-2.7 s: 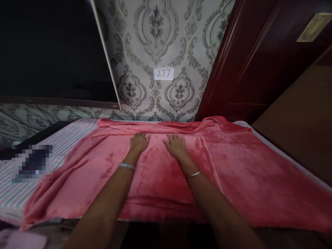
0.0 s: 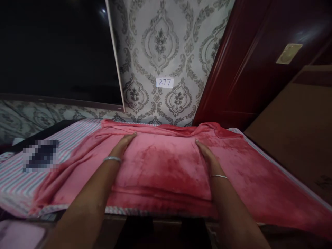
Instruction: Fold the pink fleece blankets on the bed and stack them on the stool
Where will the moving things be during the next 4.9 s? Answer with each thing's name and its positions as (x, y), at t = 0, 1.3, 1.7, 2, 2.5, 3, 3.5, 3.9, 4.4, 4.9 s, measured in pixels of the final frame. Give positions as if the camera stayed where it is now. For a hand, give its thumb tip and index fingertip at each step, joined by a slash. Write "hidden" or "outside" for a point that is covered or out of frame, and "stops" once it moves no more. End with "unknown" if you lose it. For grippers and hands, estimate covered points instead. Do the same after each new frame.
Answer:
left hand: (138, 133)/(138, 138) (135, 157)/(129, 146) (133, 161)/(128, 153) (140, 168)/(139, 153) (158, 191)/(163, 175) (159, 191)/(164, 177) (154, 189)/(158, 175) (149, 192)/(149, 174) (148, 191)/(149, 173) (143, 185)/(147, 171)
right hand: (195, 139)/(192, 143) (201, 162)/(201, 154) (204, 169)/(201, 161) (198, 160)/(198, 150) (155, 159)/(150, 149) (153, 143)/(154, 137) (152, 143)/(152, 134) (135, 153)/(130, 145) (135, 146)/(133, 140) (164, 169)/(158, 158)

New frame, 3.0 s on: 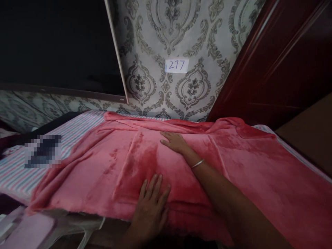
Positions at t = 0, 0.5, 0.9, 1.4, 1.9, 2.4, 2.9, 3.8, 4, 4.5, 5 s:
left hand: (165, 204)/(171, 187) (159, 204)/(164, 186) (153, 201)/(154, 181) (152, 200)/(153, 180) (146, 193)/(151, 177) (201, 159)/(207, 152) (199, 150)/(203, 140) (211, 152)/(210, 141) (210, 152)/(211, 141) (196, 159)/(195, 144) (144, 173)/(144, 157)
right hand: (160, 141)/(160, 133) (158, 141)/(158, 131) (138, 153)/(134, 143) (139, 143)/(137, 136) (172, 179)/(164, 162) (180, 195)/(171, 175) (183, 194)/(173, 173) (195, 195)/(189, 171) (195, 194)/(190, 170) (196, 190)/(191, 170) (202, 186)/(197, 168)

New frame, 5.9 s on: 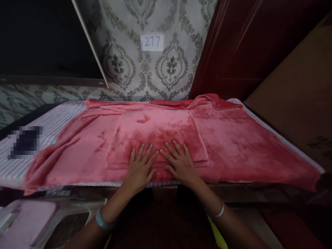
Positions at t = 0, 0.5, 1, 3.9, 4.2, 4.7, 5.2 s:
folded pink fleece blanket: (157, 136) (157, 136) (152, 130) (144, 134) (146, 134) (149, 132) (152, 128)
left hand: (155, 167)/(158, 151) (170, 147)/(174, 143) (190, 132)/(197, 135) (179, 114)/(176, 115) (181, 117)/(179, 118) (184, 120)/(182, 120) (187, 129)/(193, 120)
right hand: (164, 165)/(159, 151) (202, 147)/(200, 137) (201, 150)/(196, 140) (198, 129)/(196, 125) (199, 153)/(196, 142) (200, 137)/(195, 130) (192, 137)/(191, 123)

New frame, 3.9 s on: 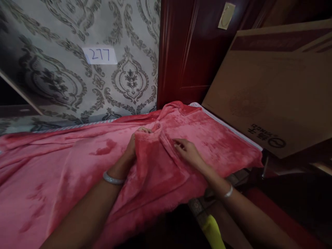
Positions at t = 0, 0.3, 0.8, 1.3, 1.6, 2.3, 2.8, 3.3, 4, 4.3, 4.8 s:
folded pink fleece blanket: (112, 172) (113, 172) (116, 169) (119, 162) (126, 169) stops
left hand: (151, 134)/(148, 135) (154, 138)/(152, 138) (157, 140)/(155, 141) (163, 149)/(167, 137) (167, 156)/(169, 140) (164, 137)/(161, 127) (165, 139)/(161, 129) (89, 202)/(85, 181) (139, 209)/(138, 184) (147, 212)/(146, 188) (118, 204)/(114, 182)
right hand: (174, 145)/(171, 140) (181, 171)/(175, 160) (178, 154)/(171, 146) (170, 155)/(165, 140) (184, 162)/(174, 154) (164, 174)/(161, 158) (167, 174)/(163, 160) (170, 169)/(165, 156) (153, 172)/(143, 160) (149, 178)/(139, 168) (110, 151)/(107, 140)

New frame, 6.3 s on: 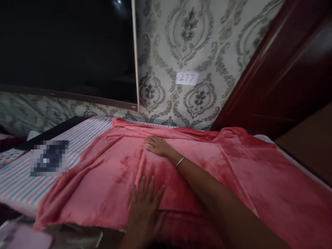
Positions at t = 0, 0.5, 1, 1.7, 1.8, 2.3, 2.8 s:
left hand: (159, 206)/(164, 184) (159, 196)/(165, 180) (179, 186)/(183, 170) (193, 146)/(191, 138) (194, 146)/(191, 137) (224, 161)/(223, 151) (222, 161)/(223, 152)
right hand: (146, 147)/(145, 140) (177, 193)/(169, 171) (184, 210)/(176, 185) (188, 206)/(179, 181) (190, 208)/(181, 182) (213, 205)/(207, 181) (212, 204)/(207, 181)

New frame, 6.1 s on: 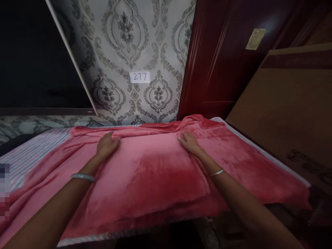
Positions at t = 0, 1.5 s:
left hand: (122, 137)/(118, 135) (162, 149)/(164, 140)
right hand: (176, 138)/(177, 130) (156, 182)/(148, 167)

